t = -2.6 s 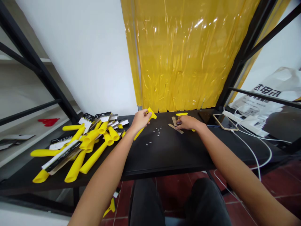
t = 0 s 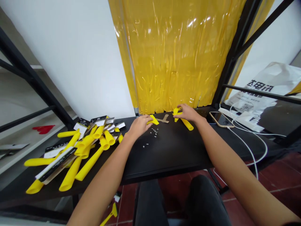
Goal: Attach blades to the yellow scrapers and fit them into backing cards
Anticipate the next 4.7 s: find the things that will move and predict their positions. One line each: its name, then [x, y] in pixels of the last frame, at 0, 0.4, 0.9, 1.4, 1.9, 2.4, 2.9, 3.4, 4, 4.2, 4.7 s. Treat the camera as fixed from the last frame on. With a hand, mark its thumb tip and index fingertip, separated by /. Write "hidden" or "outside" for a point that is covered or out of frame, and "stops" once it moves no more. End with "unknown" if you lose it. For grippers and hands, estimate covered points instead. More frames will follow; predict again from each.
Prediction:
yellow scraper: [148, 123] [146, 119] [142, 118] [145, 118] [145, 114] [182, 114] [188, 118] [185, 119] [186, 121] stops
small yellow clamp plate: [176, 114] [169, 116] [173, 115] [177, 119] stops
yellow scraper with backing card: hidden hidden hidden hidden hidden hidden hidden hidden hidden [111, 125] [161, 108]
left hand: [152, 123]/[154, 121] [151, 120]/[150, 115] [147, 117]/[147, 111] [148, 119]/[149, 113] [149, 112]/[143, 102] [146, 111]/[140, 107] [148, 119]/[148, 119] [113, 118]/[108, 120] [104, 130]/[104, 128] [110, 126]/[111, 124] [152, 115]/[155, 108]
right hand: [173, 117]/[176, 108] [168, 122]/[169, 112] [173, 121]/[173, 112] [183, 123]/[181, 115] [163, 114]/[163, 116] [175, 112]/[180, 114] [184, 117]/[188, 115] [182, 116]/[187, 113] [178, 114]/[183, 113] [177, 113]/[181, 112] [172, 100]/[169, 102]

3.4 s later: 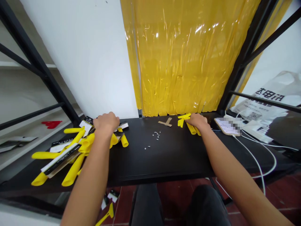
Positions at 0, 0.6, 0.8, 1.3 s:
yellow scraper with backing card: hidden hidden [116, 124] [166, 111]
left hand: [119, 119]/[114, 120] [109, 129]/[109, 127] [115, 126]/[116, 124] [156, 118]/[160, 111]
right hand: [187, 120]/[192, 118] [183, 118]/[188, 118] [182, 117]/[186, 117] [177, 104]/[175, 106]

